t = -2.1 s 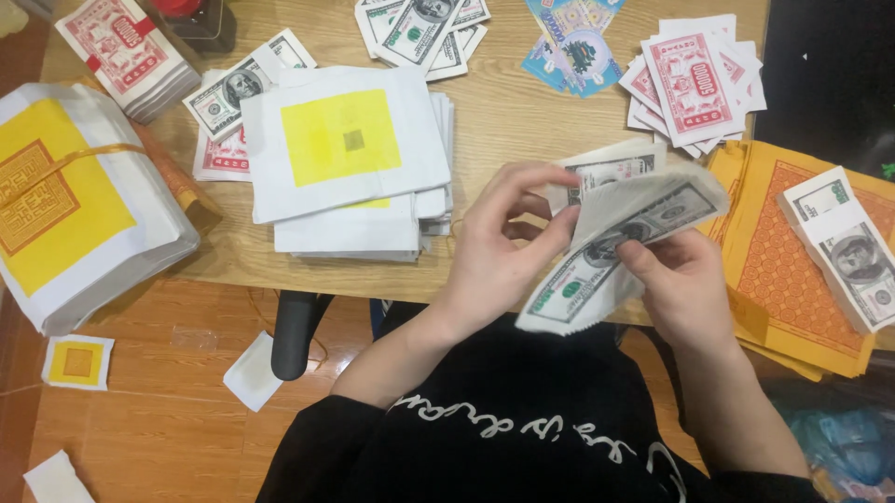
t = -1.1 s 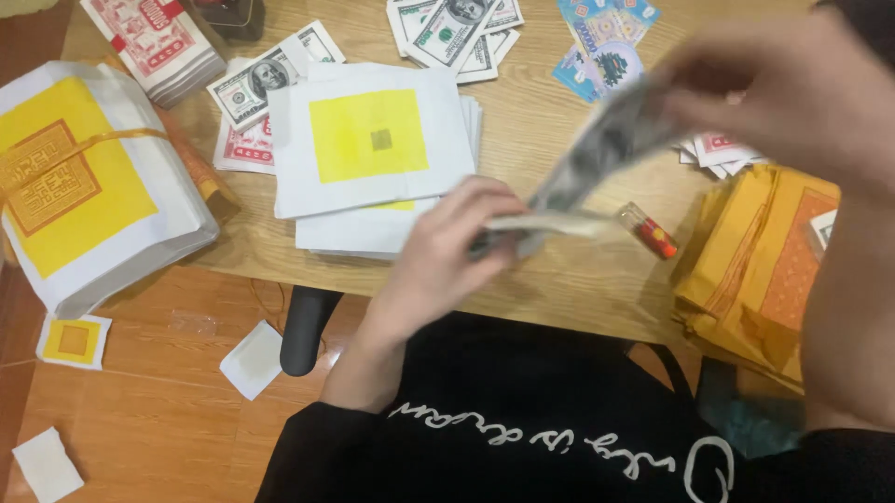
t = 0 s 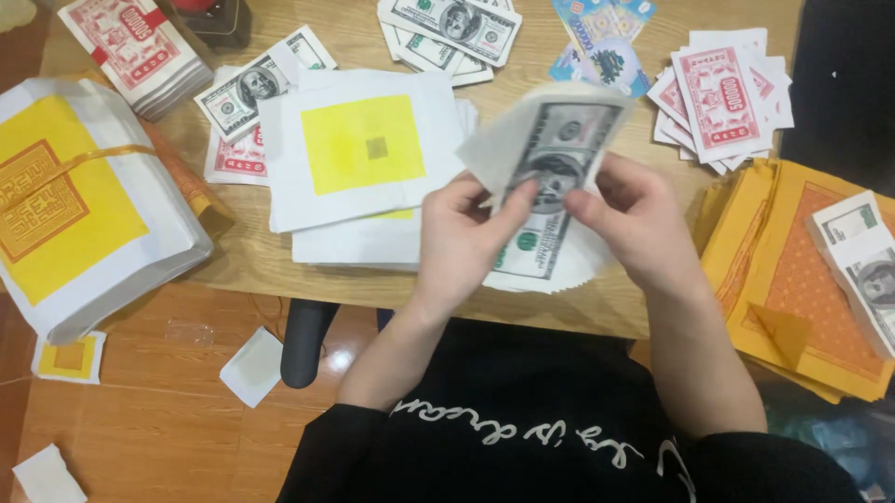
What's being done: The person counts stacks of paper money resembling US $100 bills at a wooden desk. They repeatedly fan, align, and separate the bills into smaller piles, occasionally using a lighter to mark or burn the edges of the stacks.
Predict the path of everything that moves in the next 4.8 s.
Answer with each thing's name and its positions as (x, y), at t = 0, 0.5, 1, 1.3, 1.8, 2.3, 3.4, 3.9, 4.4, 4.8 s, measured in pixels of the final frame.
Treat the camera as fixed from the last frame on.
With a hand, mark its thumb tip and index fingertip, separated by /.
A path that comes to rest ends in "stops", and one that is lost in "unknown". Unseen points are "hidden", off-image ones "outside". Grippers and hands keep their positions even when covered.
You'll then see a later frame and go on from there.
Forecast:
stack of $100-style bills: (552, 184) (651, 240) (640, 240) (636, 242) (629, 249) (621, 283) (342, 151) (350, 135) (366, 145) (372, 157)
thin batch of $100-style bills: hidden hidden hidden hidden hidden hidden hidden hidden outside (454, 8)
left hand: (536, 189)/(527, 180) (590, 207)/(597, 197) (568, 203)/(578, 194) (568, 207)/(581, 190) (572, 216)/(554, 156) (584, 302)/(616, 274) (328, 148)/(324, 122) (338, 126)/(335, 106) (351, 135)/(350, 116) (353, 147)/(357, 126)
right hand: (560, 182)/(557, 164) (632, 228)/(642, 229) (626, 234)/(624, 222) (623, 238)/(620, 225) (614, 243)/(611, 220) (803, 242)/(673, 208) unknown

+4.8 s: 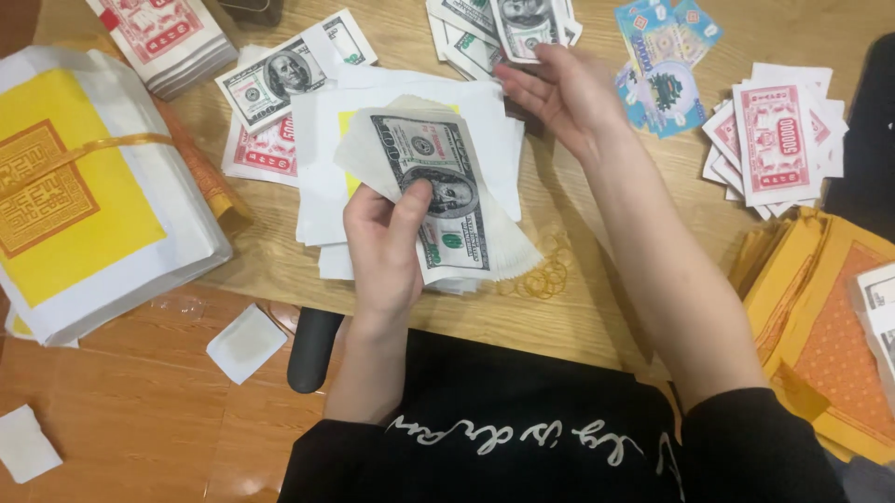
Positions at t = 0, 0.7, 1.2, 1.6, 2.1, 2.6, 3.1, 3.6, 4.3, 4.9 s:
stack of $100-style bills: (439, 193) (638, 256) (691, 307) (693, 315) (689, 320) (689, 323) (689, 328) (682, 332) (700, 376) (678, 348)
thin batch of $100-style bills: (529, 22) (524, 51) stops
left hand: (423, 183)/(425, 155) (618, 238)/(612, 224) (659, 267)/(669, 255) (664, 282)/(674, 261) (656, 298)/(678, 279) (665, 296)/(672, 277) (680, 344)/(698, 323) (664, 334)/(682, 320) (673, 382)/(686, 363) (644, 342)/(654, 328)
right hand: (534, 48)/(538, 50) (614, 267)/(617, 251) (654, 300)/(651, 280) (658, 308)/(651, 286) (656, 313)/(647, 288) (656, 315)/(642, 289) (652, 315)/(643, 283) (648, 327)/(634, 292) (730, 362)/(717, 253) (749, 295)/(739, 284)

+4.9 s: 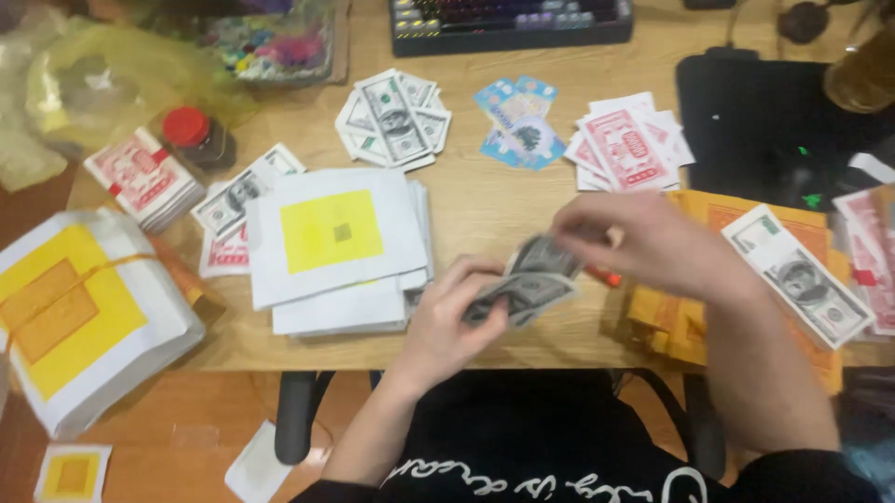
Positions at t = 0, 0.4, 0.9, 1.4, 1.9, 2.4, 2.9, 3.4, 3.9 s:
stack of $100-style bills: (529, 296) (515, 289) (484, 266) (494, 245) (543, 268) (534, 272) (531, 277) stops
thin batch of $100-style bills: (545, 257) (443, 73) (391, 121) stops
left hand: (503, 299)/(505, 285) (492, 296)/(498, 279) (463, 274)/(468, 270) (477, 230)/(478, 232) (490, 244)/(495, 232) (481, 243)/(469, 213) (485, 247)/(488, 234) (486, 246)/(485, 236) (485, 251)/(494, 230)
right hand: (565, 242)/(557, 236) (491, 50)/(496, 48) (435, 64)/(446, 65) (503, 251)/(500, 233) (542, 268)/(538, 250) (531, 269)/(524, 251) (531, 272)/(523, 251) (527, 276)/(521, 260) (526, 279)/(521, 262)

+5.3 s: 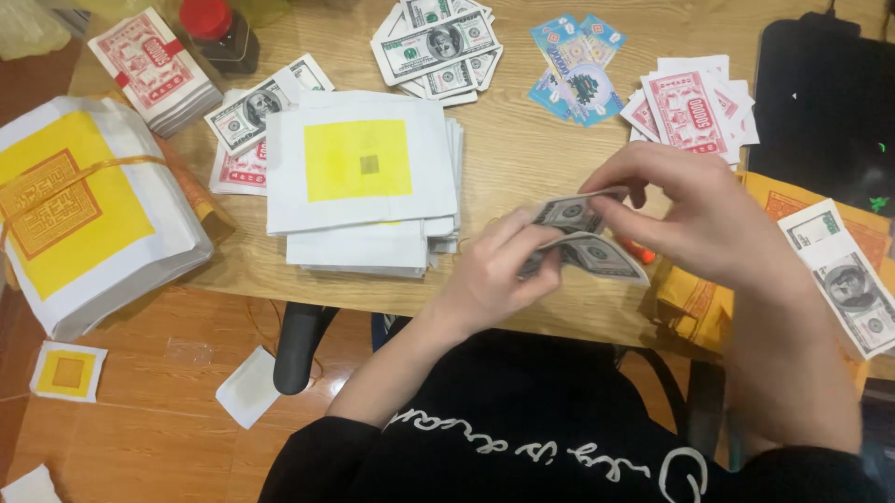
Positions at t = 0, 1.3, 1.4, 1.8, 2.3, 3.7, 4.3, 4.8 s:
stack of $100-style bills: (590, 257) (481, 181) (502, 198) (556, 232) (570, 214) (547, 222) (556, 229) (556, 229)
thick stack of $100-style bills: (267, 103) (267, 103) (267, 103) (267, 103) (293, 80) (250, 101) (496, 230) (510, 247)
red and orange lighter: (636, 250) (636, 250) (636, 250) (636, 250) (636, 250) (636, 250) (666, 199) (599, 245)
thin batch of $100-style bills: (576, 212) (432, 43) stops
left hand: (553, 250)/(556, 235) (492, 192)/(493, 204) (506, 201)/(508, 206) (539, 211)/(541, 204) (267, 90)/(267, 79) (222, 85)/(236, 38) (444, 167)/(540, 169) (495, 195)/(562, 191)
right hand: (590, 208)/(587, 196) (549, 150)/(526, 163) (534, 206)/(531, 198) (560, 231)/(568, 228) (588, 225)/(584, 216) (565, 225)/(571, 212) (664, 191)/(682, 180) (539, 284)/(526, 258)

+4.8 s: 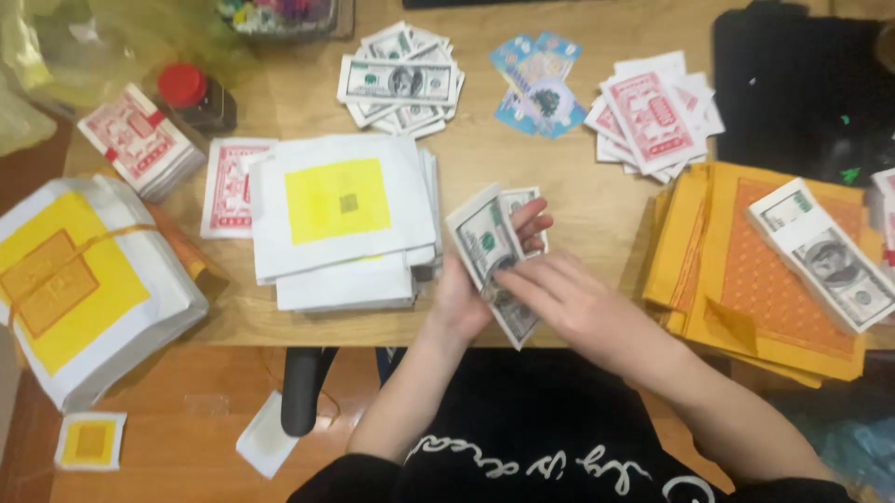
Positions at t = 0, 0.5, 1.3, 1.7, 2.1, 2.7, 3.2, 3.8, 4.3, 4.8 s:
thick stack of $100-style bills: (492, 263) (505, 266) (498, 273) (506, 279) (498, 262) (504, 259) (497, 248) (498, 254) (495, 257) (482, 252)
red and orange lighter: (571, 251) (519, 295) hidden hidden (521, 275) (510, 268) (501, 266) (501, 257) (516, 267) (486, 267)
left hand: (470, 216)/(534, 204) (472, 221)/(538, 198) (477, 241)/(533, 209) (479, 244)/(531, 213) (475, 234)/(522, 219) (408, 274)/(454, 255) (389, 279)/(438, 261) (415, 250)/(468, 243) (433, 198)/(518, 193) (418, 207)/(512, 206)
right hand: (517, 297)/(501, 274) (513, 289)/(521, 266) (510, 285)/(500, 272) (524, 289)/(507, 275) (518, 275)/(516, 255) (505, 280)/(507, 258) (494, 278)/(500, 258) (493, 268)/(494, 250) (507, 277)/(509, 262) (478, 285)/(486, 265)

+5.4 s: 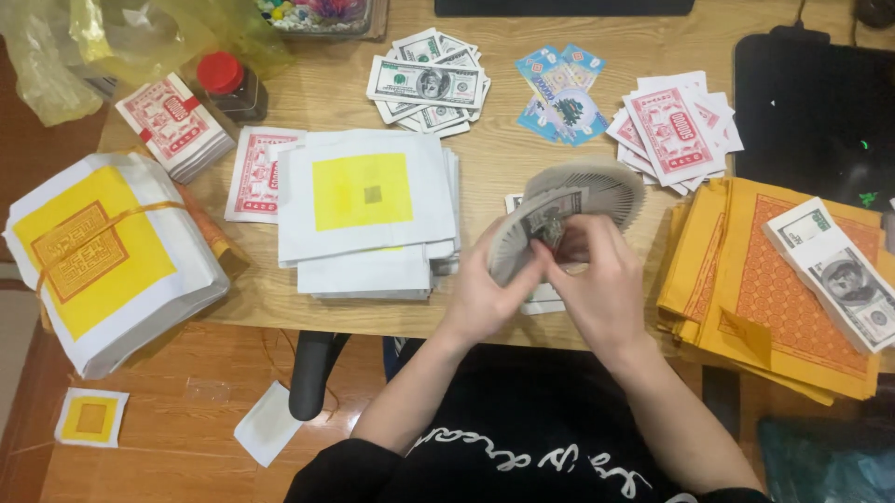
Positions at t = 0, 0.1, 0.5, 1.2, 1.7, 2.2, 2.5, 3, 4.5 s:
thick stack of $100-style bills: (559, 217) (554, 214) (442, 169) (443, 166) (457, 172) (468, 172) (373, 172) (368, 206) (368, 206)
red and orange lighter: (564, 244) (572, 242) (603, 232) hidden hidden hidden (620, 227) stops
thin batch of $100-style bills: hidden hidden hidden hidden hidden hidden hidden (411, 168) (545, 233)
left hand: (539, 259)/(533, 219) (527, 254)/(522, 231) (420, 202)/(397, 184) (420, 201)/(393, 180) (433, 209)/(403, 188) (446, 204)/(418, 183) (355, 201)/(338, 179) (363, 240)/(284, 183) (539, 279)/(528, 271)
right hand: (530, 245)/(554, 230) (534, 251)/(551, 234) (611, 250)/(613, 233) (576, 203)/(565, 193) (550, 216)/(565, 196) (546, 215)/(560, 197) (458, 184)/(458, 164) (465, 185)/(452, 164) (576, 255)/(583, 225)

